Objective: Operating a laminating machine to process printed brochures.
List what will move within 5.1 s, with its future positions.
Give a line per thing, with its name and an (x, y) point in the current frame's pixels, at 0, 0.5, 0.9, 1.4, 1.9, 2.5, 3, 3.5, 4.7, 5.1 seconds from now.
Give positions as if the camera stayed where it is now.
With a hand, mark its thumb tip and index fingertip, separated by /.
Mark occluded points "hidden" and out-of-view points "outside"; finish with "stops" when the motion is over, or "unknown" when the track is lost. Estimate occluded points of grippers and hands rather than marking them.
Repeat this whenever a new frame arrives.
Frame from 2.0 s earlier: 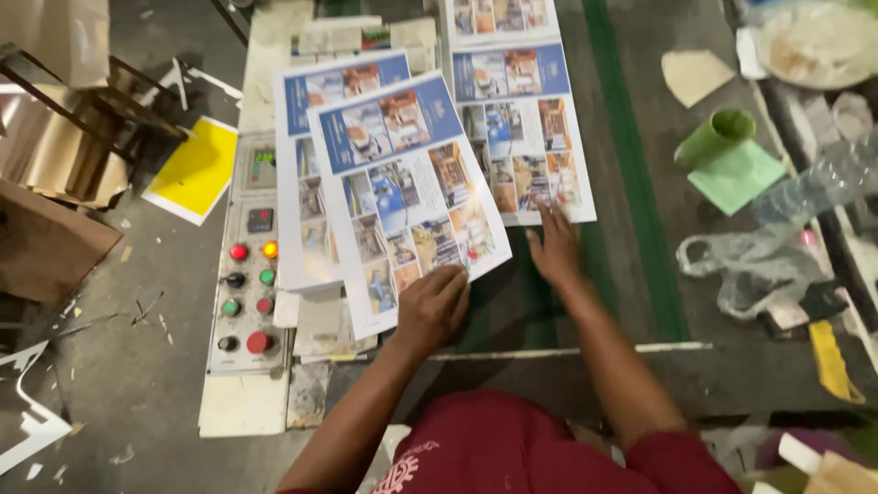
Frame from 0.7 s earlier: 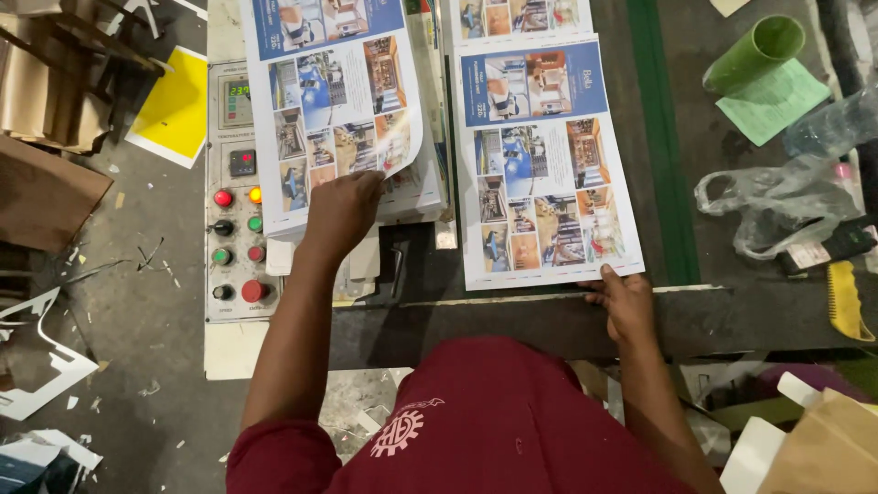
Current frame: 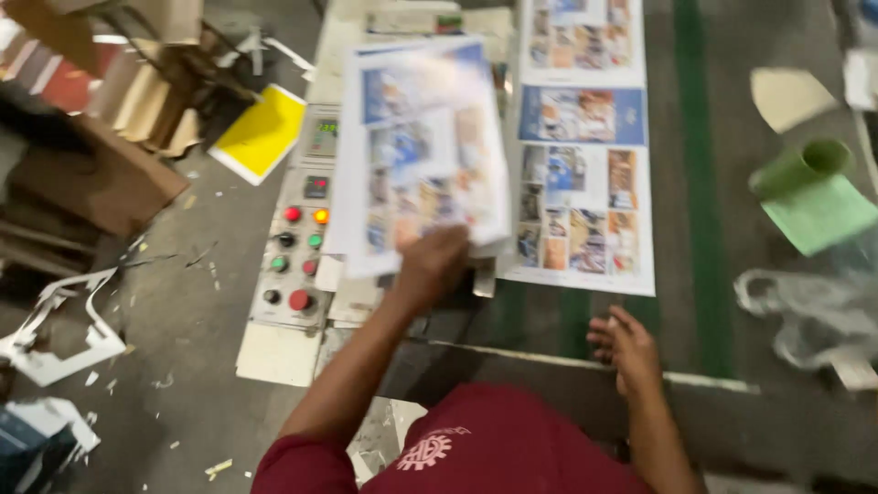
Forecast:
printed brochure sheet: (425, 154) (487, 234) (597, 249) (618, 261) (616, 247) (629, 153) stops
printed brochure sheet: hidden (393, 155) (436, 159) (444, 166) (449, 179) (507, 211) (551, 235) (608, 260) (599, 237) (588, 103)
printed brochure sheet: hidden hidden hidden hidden hidden (417, 130) (417, 130) (417, 130) (430, 147) (397, 136)
left hand: (464, 257)/(467, 244) (481, 274)/(485, 268) (443, 263)/(441, 225) (444, 246)/(447, 239) (442, 265)/(447, 253) (528, 311)/(532, 297) (469, 252)/(471, 234) (450, 224)/(442, 212) (449, 242)/(446, 222) (404, 191)/(407, 179)
right hand: (611, 321)/(611, 308) (600, 315)/(594, 306) (664, 373)/(662, 361) (654, 394)/(648, 387) (634, 368)/(628, 361) (583, 333)/(580, 317) (618, 328)/(619, 316) (660, 357)/(661, 345) (625, 337)/(622, 326) (627, 334)/(634, 323)

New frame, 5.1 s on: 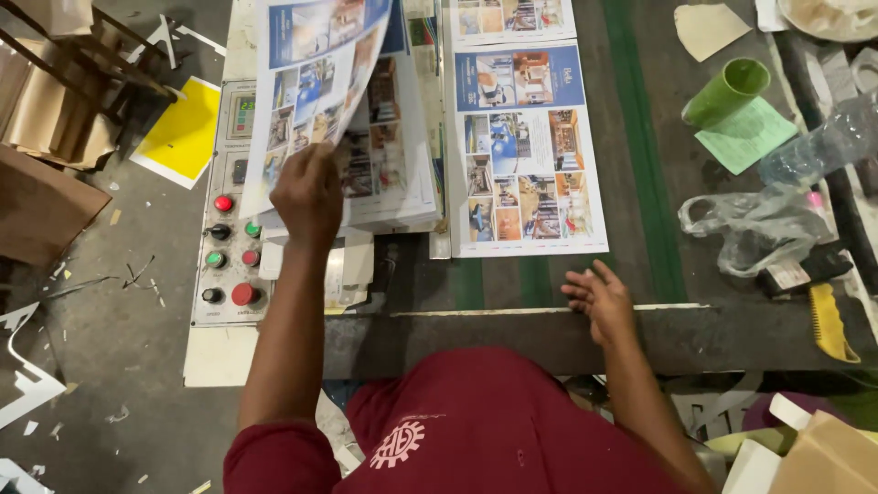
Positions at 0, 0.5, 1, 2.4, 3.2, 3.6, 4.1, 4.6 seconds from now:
printed brochure sheet: (316, 103) (413, 154) (518, 181) (533, 173) (523, 73) stops
printed brochure sheet: hidden (297, 122) (297, 122) (373, 122) (480, 178) (552, 209) (552, 208) (537, 205)
printed brochure sheet: hidden hidden hidden hidden (324, 125) (348, 124) (338, 114) (348, 131)
left hand: (335, 162)/(336, 149) (488, 269)/(485, 247) (401, 233)/(376, 193) (384, 212)/(386, 200) (409, 224)/(408, 209) (386, 225)/(378, 195) (363, 170)/(366, 175) (398, 209)/(388, 215)
right hand: (587, 273)/(592, 261) (504, 250)/(494, 247) (612, 274)/(613, 261) (599, 283)/(601, 274) (571, 267)/(564, 259) (624, 307)/(619, 299) (616, 320)/(610, 313) (599, 319)/(593, 310)

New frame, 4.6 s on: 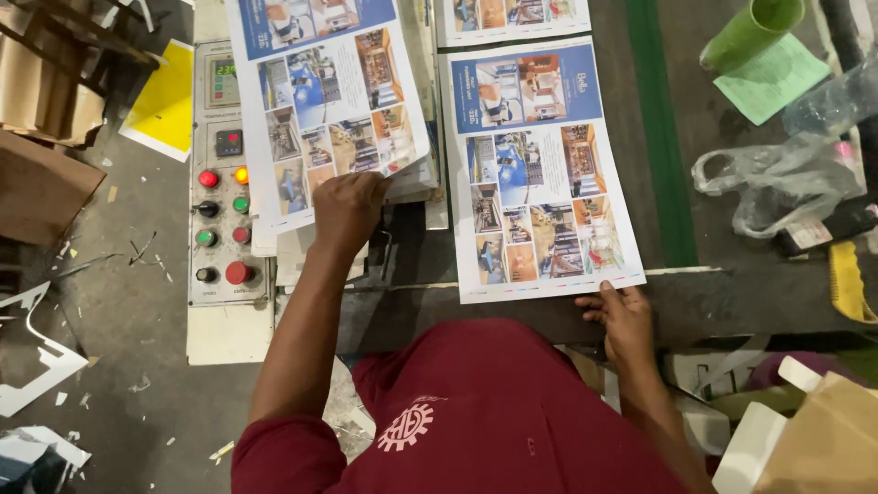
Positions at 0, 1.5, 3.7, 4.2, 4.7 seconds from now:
printed brochure sheet: (538, 167) outside stops
printed brochure sheet: (329, 96) (471, 146) (728, 10) stops
printed brochure sheet: hidden (355, 87) hidden hidden (509, 66)
left hand: (388, 180)/(378, 187) (496, 257)/(500, 243) unknown
right hand: (604, 283)/(598, 275) (515, 239)/(505, 238) outside outside (714, 212)/(744, 200)

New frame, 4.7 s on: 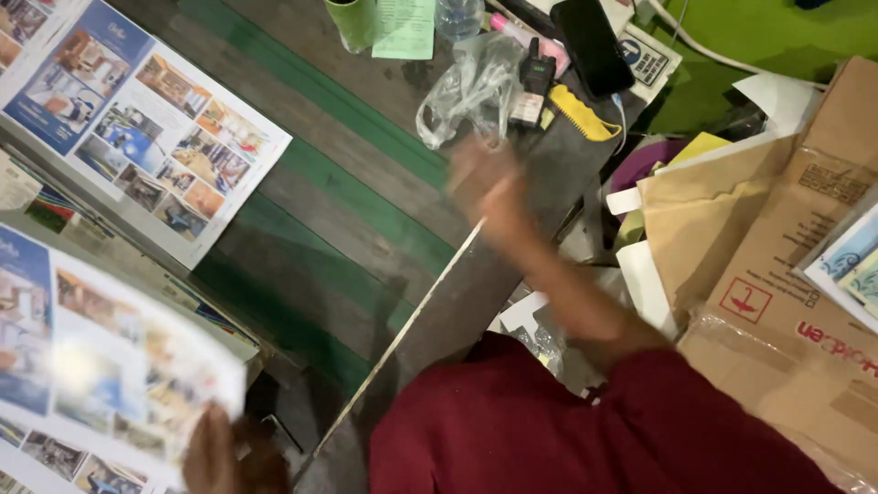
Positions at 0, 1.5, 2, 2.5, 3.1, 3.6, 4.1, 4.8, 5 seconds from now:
printed brochure sheet: (96, 357) (150, 448) outside outside outside outside hidden hidden hidden
printed brochure sheet: hidden (11, 396) (20, 398) (90, 364) (10, 414) (51, 410) (70, 415) (268, 280) (318, 256)
left hand: (251, 403)/(243, 391) (140, 465)/(143, 460) outside (150, 460)/(166, 456) outside outside (215, 468)/(190, 469) (204, 435)/(152, 442) (203, 434)/(145, 434)
right hand: (458, 188)/(466, 166) (413, 270)/(405, 264) (344, 213)/(341, 213) (256, 371)/(248, 367) (438, 254)/(431, 248) (418, 257)/(413, 252) (397, 272)/(395, 246) (425, 272)/(417, 269) (458, 261)/(451, 257)

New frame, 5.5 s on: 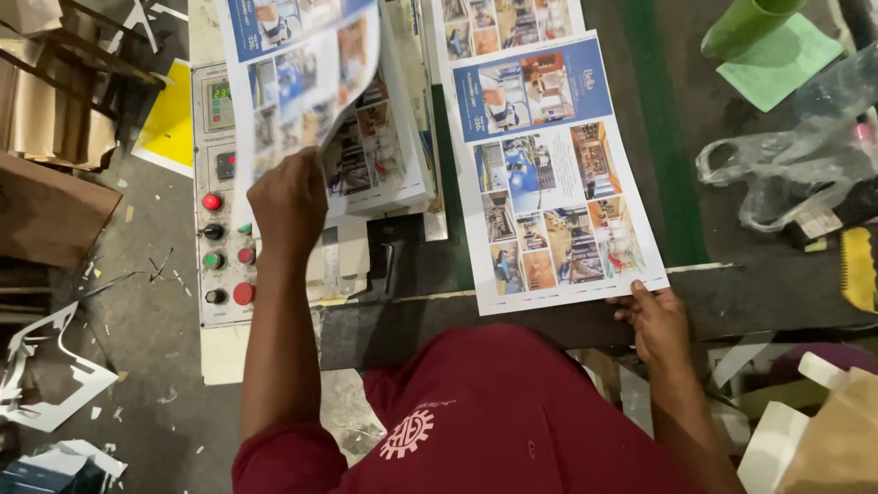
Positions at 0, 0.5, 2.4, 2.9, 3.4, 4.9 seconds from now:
printed brochure sheet: (551, 172) (542, 156) outside outside outside hidden
printed brochure sheet: (302, 89) (343, 117) (650, 168) (693, 153) (665, 114) outside
printed brochure sheet: hidden hidden (405, 137) hidden hidden (553, 153)
left hand: (325, 165)/(326, 165) (371, 206)/(370, 200) unknown
right hand: (635, 282)/(630, 273) (611, 268)/(604, 265) (614, 292)/(602, 287) (615, 295)/(600, 291) (595, 267)/(583, 264) (634, 243)/(626, 232)

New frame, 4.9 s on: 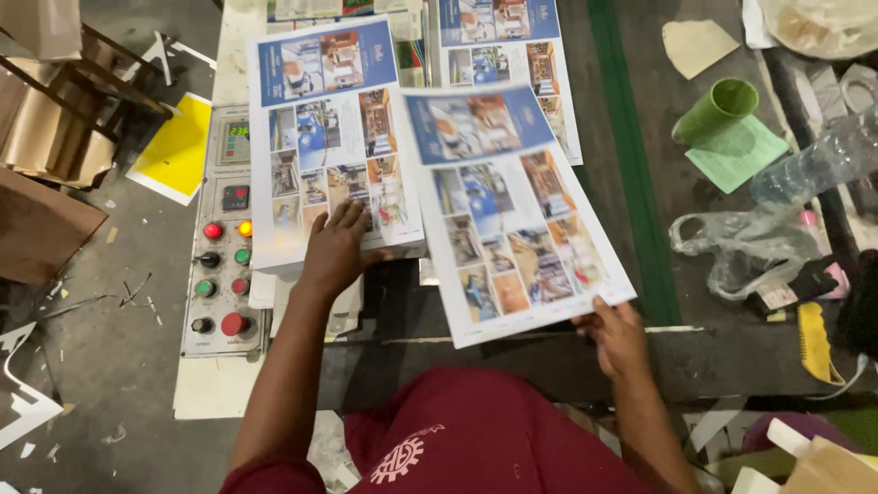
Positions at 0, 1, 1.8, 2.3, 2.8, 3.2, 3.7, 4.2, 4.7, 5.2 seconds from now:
printed brochure sheet: (519, 213) (522, 211) (504, 105) (504, 105) (504, 105) (504, 105) (504, 105) hidden hidden hidden
printed brochure sheet: (329, 144) (346, 168) (425, 201) (520, 229) (549, 230) (536, 235) (519, 200) (507, 88) stops
printed brochure sheet: hidden hidden (320, 176) (320, 176) (359, 154) (380, 174) (373, 190) (418, 214) (509, 218) (547, 240)
printed brochure sheet: hidden hidden hidden hidden hidden hidden hidden (314, 165) (314, 165) (344, 154)
left hand: (381, 250)/(366, 214) (379, 252)/(382, 243) (492, 313)/(490, 295) (379, 255)/(367, 218) (350, 214)/(350, 208) (380, 249)/(383, 246) (385, 247)/(388, 237) (495, 310)/(494, 295) (399, 242)/(391, 213) (365, 220)/(365, 210)
right hand: (596, 300)/(589, 290) (582, 312)/(576, 307) (511, 300)/(501, 293) (610, 320)/(606, 310) (620, 336)/(615, 329) (607, 341)/(600, 334) (584, 300)/(580, 292) (525, 309)/(516, 299) (607, 307)/(600, 300) (627, 343)/(620, 336)

